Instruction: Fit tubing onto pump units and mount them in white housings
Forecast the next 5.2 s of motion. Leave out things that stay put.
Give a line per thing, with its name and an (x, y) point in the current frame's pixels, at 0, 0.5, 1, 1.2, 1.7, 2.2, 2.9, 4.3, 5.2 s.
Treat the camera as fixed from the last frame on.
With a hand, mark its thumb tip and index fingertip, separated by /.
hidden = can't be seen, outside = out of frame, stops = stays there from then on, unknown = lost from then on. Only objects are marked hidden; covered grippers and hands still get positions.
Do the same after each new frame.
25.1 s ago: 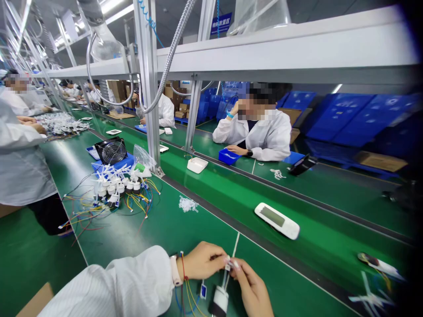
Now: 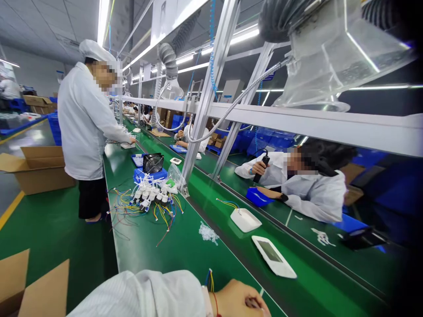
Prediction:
short translucent tube: hidden hidden outside outside outside outside (278, 315) (262, 312) outside
left hand: outside/(267, 314) outside (257, 315)/(258, 305) (259, 315)/(259, 308) (257, 304)/(259, 309) (257, 316)/outside (257, 307)/(260, 306) (257, 294)/(256, 293) (262, 315)/outside

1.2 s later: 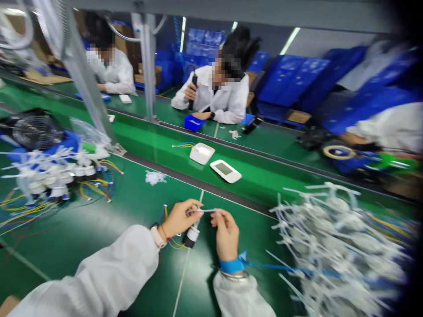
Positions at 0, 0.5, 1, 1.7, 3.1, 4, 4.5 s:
small white and black pump unit with wires: (192, 236) (193, 235) (193, 235) (196, 228) (213, 224) (212, 225) (210, 233)
left hand: (202, 212)/(203, 206) (200, 207)/(203, 207) (202, 213)/(205, 212) (200, 209)/(202, 206) (199, 201)/(200, 198) (203, 211)/(207, 210) (205, 215)/(206, 215)
right hand: (218, 211)/(215, 210) (219, 211)/(215, 210) (218, 211)/(215, 210) (196, 223)/(196, 216) (212, 216)/(213, 211) (205, 217)/(203, 215) (209, 215)/(207, 214)

